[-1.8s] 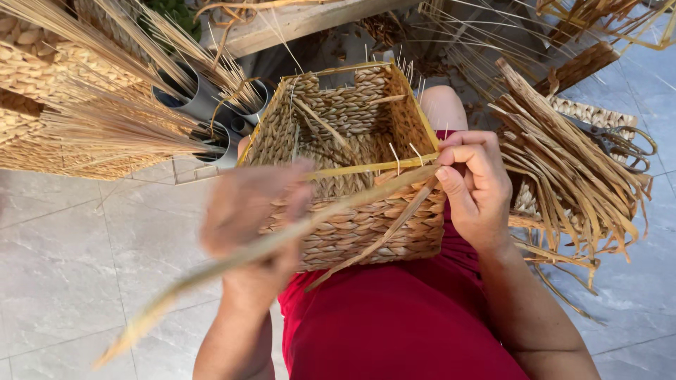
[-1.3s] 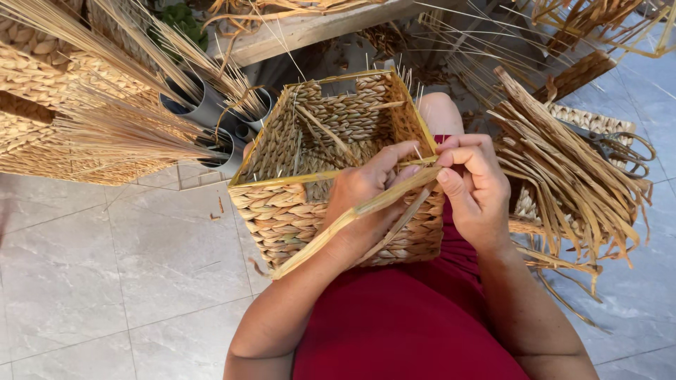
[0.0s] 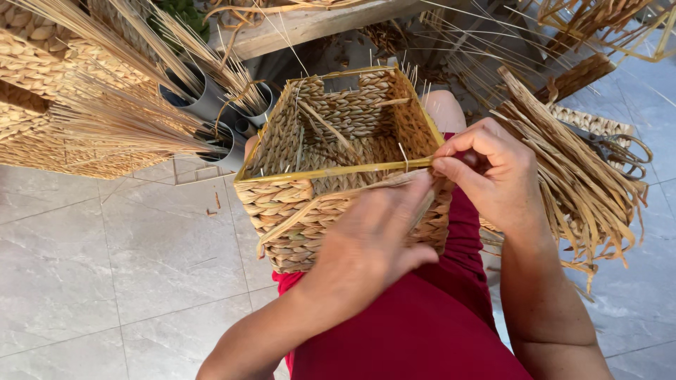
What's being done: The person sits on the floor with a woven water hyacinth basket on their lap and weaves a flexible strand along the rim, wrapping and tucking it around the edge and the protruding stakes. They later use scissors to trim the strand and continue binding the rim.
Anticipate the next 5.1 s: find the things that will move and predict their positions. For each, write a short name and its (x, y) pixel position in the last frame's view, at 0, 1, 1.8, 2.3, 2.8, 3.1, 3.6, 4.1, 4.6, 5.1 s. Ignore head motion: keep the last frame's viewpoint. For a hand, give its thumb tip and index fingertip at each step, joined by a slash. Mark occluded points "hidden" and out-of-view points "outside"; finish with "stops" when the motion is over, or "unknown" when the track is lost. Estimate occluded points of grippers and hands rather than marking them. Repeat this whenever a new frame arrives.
long pale hyacinth strand: (322, 198) (295, 237) (378, 207) (290, 251) (220, 223) (326, 164) (324, 163) (327, 181) (333, 267) (351, 273)
short tan hyacinth strand: (420, 211) (366, 80) (327, 185) (321, 174) (314, 165) (292, 149) (401, 191) (390, 220) hidden hidden
left hand: (423, 243)/(408, 178) (407, 168)/(409, 149) (371, 186)/(354, 183) (387, 222)/(400, 166) (372, 219)/(351, 194) (382, 192)/(386, 161) (412, 229)/(405, 210) (400, 194)/(380, 172) (409, 191)/(408, 169) (416, 191)/(414, 173)
right hand: (439, 159)/(443, 152) (436, 167)/(441, 157) (426, 165)/(435, 160) (446, 172)/(451, 156) (405, 174)/(409, 159) (414, 169)/(419, 156) (417, 174)/(420, 165) (422, 196)/(424, 166) (431, 121)/(418, 113) (416, 158)/(402, 160)

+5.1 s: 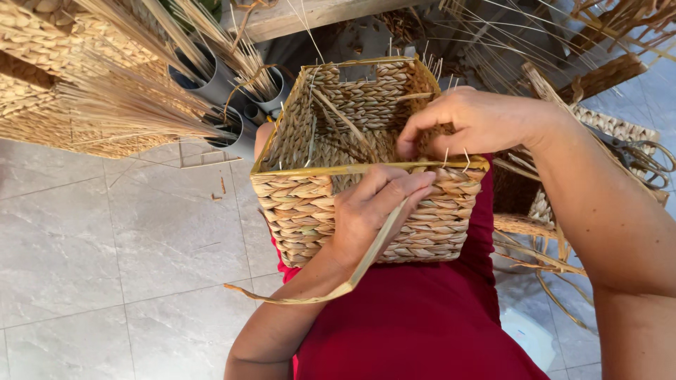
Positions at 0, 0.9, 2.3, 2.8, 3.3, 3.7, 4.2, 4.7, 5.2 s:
long pale hyacinth strand: (359, 272) (378, 298) (299, 232) (210, 219) (575, 138) (557, 179) (551, 202) (503, 303) (557, 269)
short tan hyacinth strand: hidden hidden (378, 236) (378, 236) (378, 236) (364, 222) (349, 206) (335, 191) (380, 158)
left hand: (430, 192)/(430, 174) (435, 192)/(433, 176) (228, 291)/(232, 288) (24, 256)/(77, 283) (356, 143)/(354, 131) (398, 208)/(412, 186) (383, 201)/(399, 172) (396, 175)/(398, 166) (396, 185)/(401, 181)
right hand: (431, 157)/(416, 157) (431, 132)/(409, 135) (442, 118)/(434, 102) (425, 174)/(426, 127) (518, 142)/(495, 146) (584, 180)/(546, 184) (593, 220)/(570, 212) (520, 298)/(492, 299) (430, 159)/(385, 162)

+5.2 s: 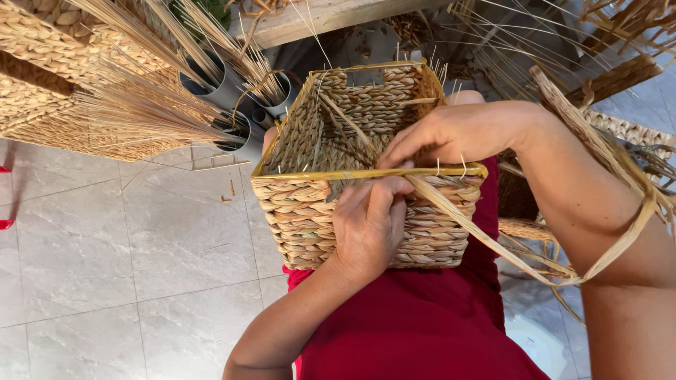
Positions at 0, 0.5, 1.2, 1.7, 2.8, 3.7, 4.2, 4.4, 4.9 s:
long pale hyacinth strand: (560, 282) (560, 282) (560, 282) (560, 282) (529, 311) (513, 318) (512, 295) (509, 289) (555, 221)
short tan hyacinth strand: (380, 163) (426, 130) (410, 145) (404, 146) (419, 161) (479, 203) (457, 192) (433, 169) (452, 255)
left hand: (398, 189)/(402, 185) (395, 207)/(420, 173) (410, 210)/(424, 187) (410, 209)/(425, 188) (404, 206)/(415, 187) (416, 199)/(426, 176) (419, 192)/(423, 178) (414, 189)/(419, 173) (436, 182)/(441, 169)
right hand: (434, 163)/(387, 166) (452, 106)/(449, 97) (424, 152)/(412, 141) (417, 159)/(403, 143) (431, 191)/(433, 181) (592, 212)/(583, 205) (476, 200)/(465, 181) (442, 183)/(445, 167) (480, 218)/(505, 182)

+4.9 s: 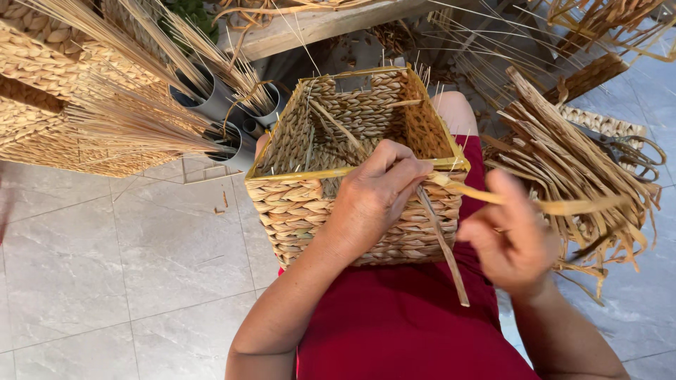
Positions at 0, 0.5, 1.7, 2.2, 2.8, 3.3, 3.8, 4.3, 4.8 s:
long pale hyacinth strand: (539, 206) (486, 194) (462, 211) (478, 231) (436, 262) (462, 238) (462, 238) (469, 240) (463, 236)
short tan hyacinth strand: (444, 245) (471, 239) (469, 180) (464, 178) (484, 184) (482, 180) stops
brown dried hyacinth strand: hidden hidden hidden hidden hidden hidden (553, 183) (635, 169) (537, 233)
left hand: (425, 178)/(429, 165) (419, 180)/(426, 171) (434, 180)/(443, 163) (430, 188)/(441, 166) (421, 192)/(418, 179) stops
right hand: (469, 211)/(491, 174) (487, 201)/(499, 187) (473, 187)/(487, 169) (476, 177)/(482, 173) (438, 283)/(435, 274) (518, 190)/(530, 184) (556, 171)/(560, 166) (633, 150)/(633, 137) (499, 197)/(502, 187)

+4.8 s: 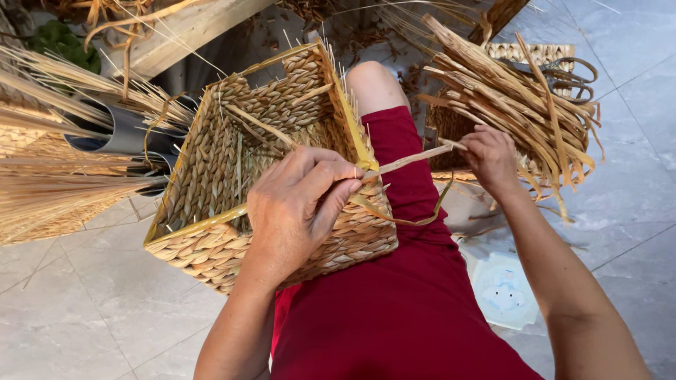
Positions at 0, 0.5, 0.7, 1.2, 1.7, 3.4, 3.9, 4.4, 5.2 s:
woven water hyacinth basket: (271, 174) (274, 177) (275, 179) (277, 181) (278, 181) hidden hidden (328, 139) (282, 174)
long pale hyacinth strand: (407, 223) (405, 220) (408, 220) (405, 219) (403, 221) hidden hidden hidden (457, 217)
short tan hyacinth strand: (408, 160) (406, 157) (407, 156) (393, 160) (384, 173) hidden hidden hidden hidden
brown dried hyacinth strand: (496, 174) (524, 186) (544, 149) (442, 158) (417, 167) hidden hidden (475, 151) (435, 221)
left hand: (360, 185)/(353, 173) (329, 190)/(317, 181) (347, 186)/(343, 169) (365, 187)/(362, 174) (362, 205)/(359, 198) unknown
right hand: (454, 148)/(454, 137) (512, 114)/(502, 114) (549, 113)/(529, 97) (401, 167)/(407, 151) (388, 182)/(386, 158) unknown

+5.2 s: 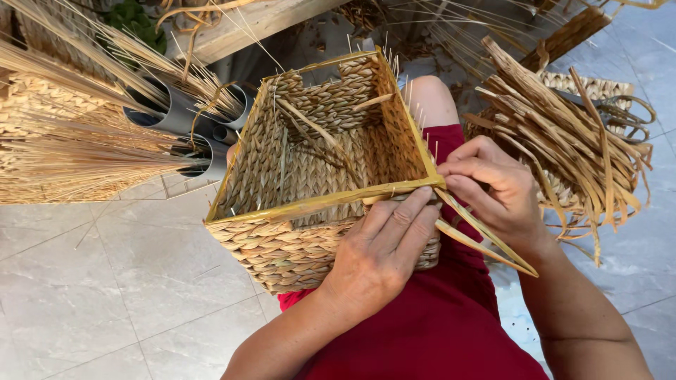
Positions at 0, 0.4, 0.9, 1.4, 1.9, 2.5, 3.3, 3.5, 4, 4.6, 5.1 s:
woven water hyacinth basket: (325, 174) (326, 176) (327, 175) (327, 176) (329, 175) (328, 177) (330, 177) (327, 180) (325, 177) (329, 179) (337, 181)
long pale hyacinth strand: (496, 243) (500, 240) (504, 248) (503, 255) (500, 253) (460, 133) (533, 134) (525, 132) (484, 112) stops
brown dried hyacinth strand: (475, 244) (479, 246) (477, 251) (471, 255) (468, 255) (448, 232) (461, 222) (457, 225) (452, 223) (472, 190) (472, 190)
left hand: (414, 236)/(429, 202) (414, 239)/(426, 208) (410, 234)/(425, 213) (416, 235)/(419, 218) (415, 235)/(420, 224) (421, 232)/(413, 217) (408, 187)/(416, 162) (420, 183)/(427, 153) (418, 173)/(411, 167) (356, 207)/(357, 156) (233, 221)/(234, 208)
right hand: (450, 178)/(441, 170) (439, 178)/(426, 175) (437, 173)/(429, 174) (439, 176)/(422, 175) (439, 177)/(430, 174) (474, 115)/(471, 117) (626, 102)/(624, 98) (590, 111)/(587, 114) (450, 240)/(475, 199) (589, 121)/(582, 115) (614, 117)/(617, 106)

